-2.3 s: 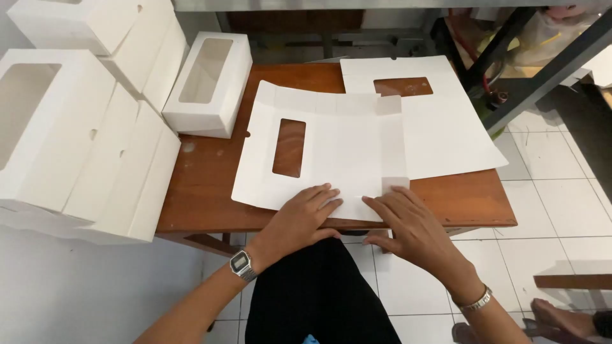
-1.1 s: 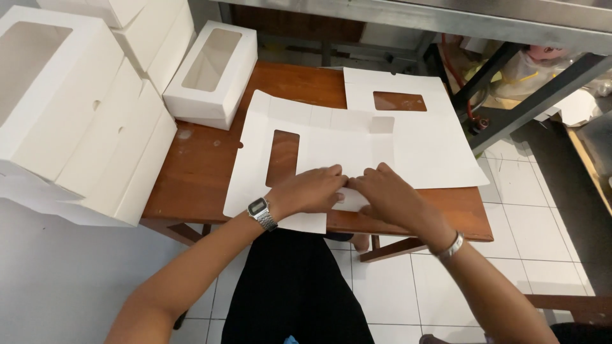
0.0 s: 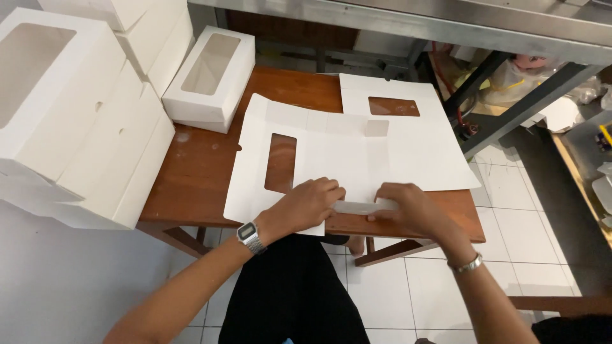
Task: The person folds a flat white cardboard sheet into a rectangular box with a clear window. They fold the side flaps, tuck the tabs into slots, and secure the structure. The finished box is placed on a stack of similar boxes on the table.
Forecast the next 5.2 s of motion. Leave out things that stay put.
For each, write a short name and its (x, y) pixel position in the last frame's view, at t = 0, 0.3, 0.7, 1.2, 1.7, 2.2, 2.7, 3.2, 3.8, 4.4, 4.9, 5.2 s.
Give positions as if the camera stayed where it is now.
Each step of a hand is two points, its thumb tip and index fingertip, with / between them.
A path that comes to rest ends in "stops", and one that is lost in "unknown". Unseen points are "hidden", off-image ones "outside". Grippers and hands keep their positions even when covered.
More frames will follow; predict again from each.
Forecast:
white cardboard window box being folded: (316, 162) (320, 145) (314, 148) (311, 156) (296, 151) (304, 144) (314, 134) (338, 143) (335, 135) (333, 149) stops
left hand: (333, 215)/(336, 202) (339, 186)/(338, 180) (305, 228)/(309, 182) (307, 209)/(303, 198) (306, 211)/(291, 197) (299, 191)/(302, 190) (298, 218)/(306, 183) (300, 185)/(306, 176) (301, 190)/(294, 165) (269, 227)/(265, 199) (263, 181)/(266, 172) (263, 189)/(260, 182)
right hand: (371, 220)/(375, 207) (376, 213)/(369, 205) (345, 234)/(349, 232) (314, 218)/(314, 195) (314, 191)/(309, 184) (315, 186)/(313, 169) (323, 186)/(312, 168) (312, 191)/(305, 180) (309, 194)/(304, 167) (281, 214)/(289, 191) (268, 195)/(272, 175) (270, 191)/(275, 172)

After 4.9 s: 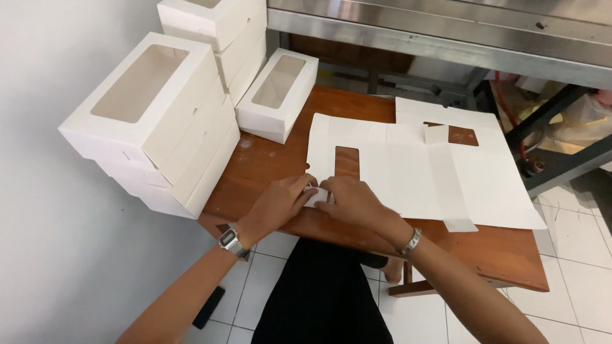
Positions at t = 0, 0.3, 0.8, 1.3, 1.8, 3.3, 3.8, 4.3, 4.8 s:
white cardboard window box being folded: (382, 170) (382, 167) (385, 166) (401, 159) (402, 164) (387, 165) (439, 168) (415, 153) (404, 147)
left hand: (315, 193)/(318, 185) (313, 201)/(311, 193) (310, 212)/(313, 200) (366, 197)/(364, 201) (363, 222)/(370, 206) (441, 186)/(448, 170) (451, 181)/(453, 176) (437, 178)/(431, 179) (429, 180)/(431, 178)
right hand: (316, 207)/(321, 189) (317, 203)/(323, 186) (331, 224)/(329, 200) (376, 210)/(373, 211) (472, 219)/(505, 186) (451, 217)/(470, 205) (516, 205)/(521, 204) (466, 191)/(462, 184) (451, 193)/(451, 185)

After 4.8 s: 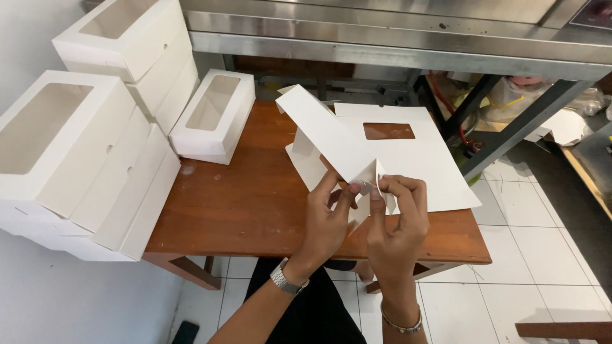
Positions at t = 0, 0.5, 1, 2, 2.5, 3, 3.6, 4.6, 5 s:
white cardboard window box being folded: (330, 153) (326, 151) (324, 151) (328, 151) (329, 149) (314, 149) (315, 144) (333, 158) (383, 145)
left hand: (356, 182)/(362, 179) (355, 188)/(361, 190) (353, 182)/(353, 186) (361, 173)/(359, 173) (372, 179)/(374, 175) (366, 176)/(364, 165) (368, 172)/(365, 159) (362, 176)/(356, 148) (342, 222)/(361, 231)
right hand: (378, 191)/(378, 183) (379, 193)/(378, 186) (368, 188)/(369, 183) (369, 181)/(372, 178) (381, 177)/(380, 175) (371, 178)/(373, 174) (346, 203)/(361, 162) (374, 205)/(380, 194) (445, 220)/(501, 162)

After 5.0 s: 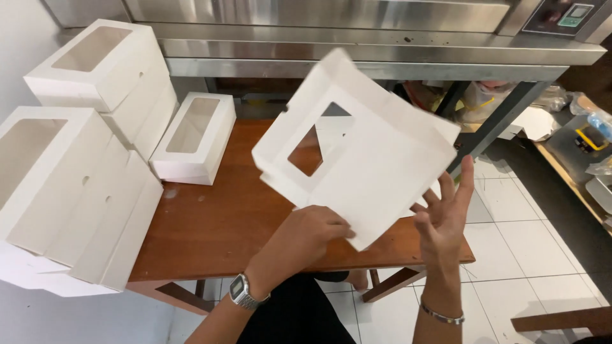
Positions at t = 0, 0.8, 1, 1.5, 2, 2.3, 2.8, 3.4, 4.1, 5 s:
white cardboard window box being folded: (359, 153) (325, 177) (321, 175) (313, 174) (312, 177) (307, 183) (298, 182) (337, 143) (295, 168) (286, 155)
left hand: (326, 230)/(345, 237) (296, 228)/(301, 226) (300, 214)/(294, 221) (323, 216)/(338, 219) (270, 229)/(280, 229) (285, 229)/(311, 229) (334, 233)/(329, 239) (328, 213)/(325, 215) (339, 215)/(335, 213) (330, 202)/(332, 201)
right hand: (420, 219)/(468, 161) (322, 242)/(319, 214) (340, 230)/(325, 226) (325, 229)/(330, 222) (358, 189)/(368, 174) (366, 201)/(363, 193) (348, 241)/(344, 238) (363, 223)/(361, 214) (348, 207)/(344, 206) (340, 203)/(337, 203)

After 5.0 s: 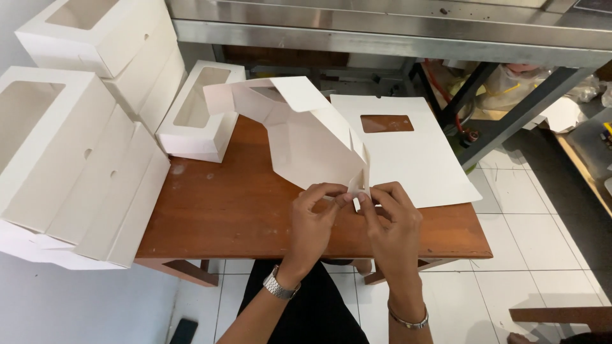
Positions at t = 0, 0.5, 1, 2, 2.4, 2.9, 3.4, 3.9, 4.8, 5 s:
white cardboard window box being folded: (306, 139) (304, 136) (299, 148) (313, 125) (308, 126) (308, 130) (329, 121) (390, 188) (339, 253) (341, 240)
left hand: (351, 193)/(353, 192) (340, 192)/(343, 194) (344, 191)/(347, 190) (346, 189)/(350, 186) (346, 187)/(349, 182) (345, 191)/(349, 179) (346, 193)/(349, 175) (311, 198)/(321, 201) (326, 177)/(324, 170) (322, 174)/(321, 163)
right hand: (362, 194)/(357, 194) (355, 191)/(352, 193) (355, 191)/(352, 189) (352, 191)/(350, 195) (353, 192)/(349, 192) (353, 195)/(351, 187) (352, 193)/(352, 192) (346, 233)/(339, 217) (323, 175)/(317, 175) (326, 169)/(321, 171)

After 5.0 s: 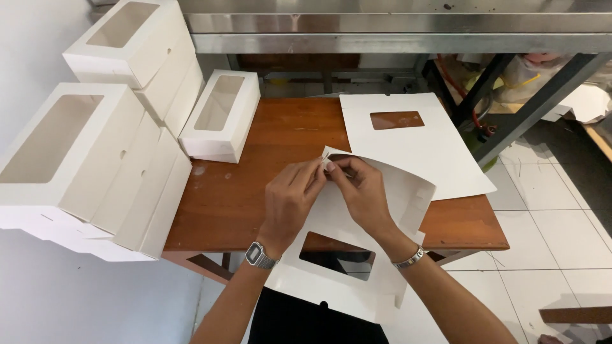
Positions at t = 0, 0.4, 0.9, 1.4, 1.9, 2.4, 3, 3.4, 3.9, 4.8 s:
white cardboard window box being folded: (346, 232) (360, 225) (370, 227) (371, 227) (364, 224) (338, 217) (328, 214) (331, 211) (338, 185) (338, 185)
left hand: (325, 169)/(323, 159) (326, 164)/(324, 158) (322, 160)/(320, 156) (323, 164)/(328, 152) (324, 163)/(324, 157) (311, 151)/(308, 154) (309, 149)/(310, 149) (312, 143)/(311, 144) (358, 175)/(355, 172) (365, 226)/(353, 212)
right hand: (330, 165)/(326, 167) (330, 167)/(326, 164) (326, 161)/(322, 156) (330, 164)/(327, 161) (327, 161)/(322, 159) (335, 191)/(332, 165) (417, 177)/(410, 175) (408, 185)/(407, 176) (413, 188)/(411, 166) (407, 211)/(399, 230)

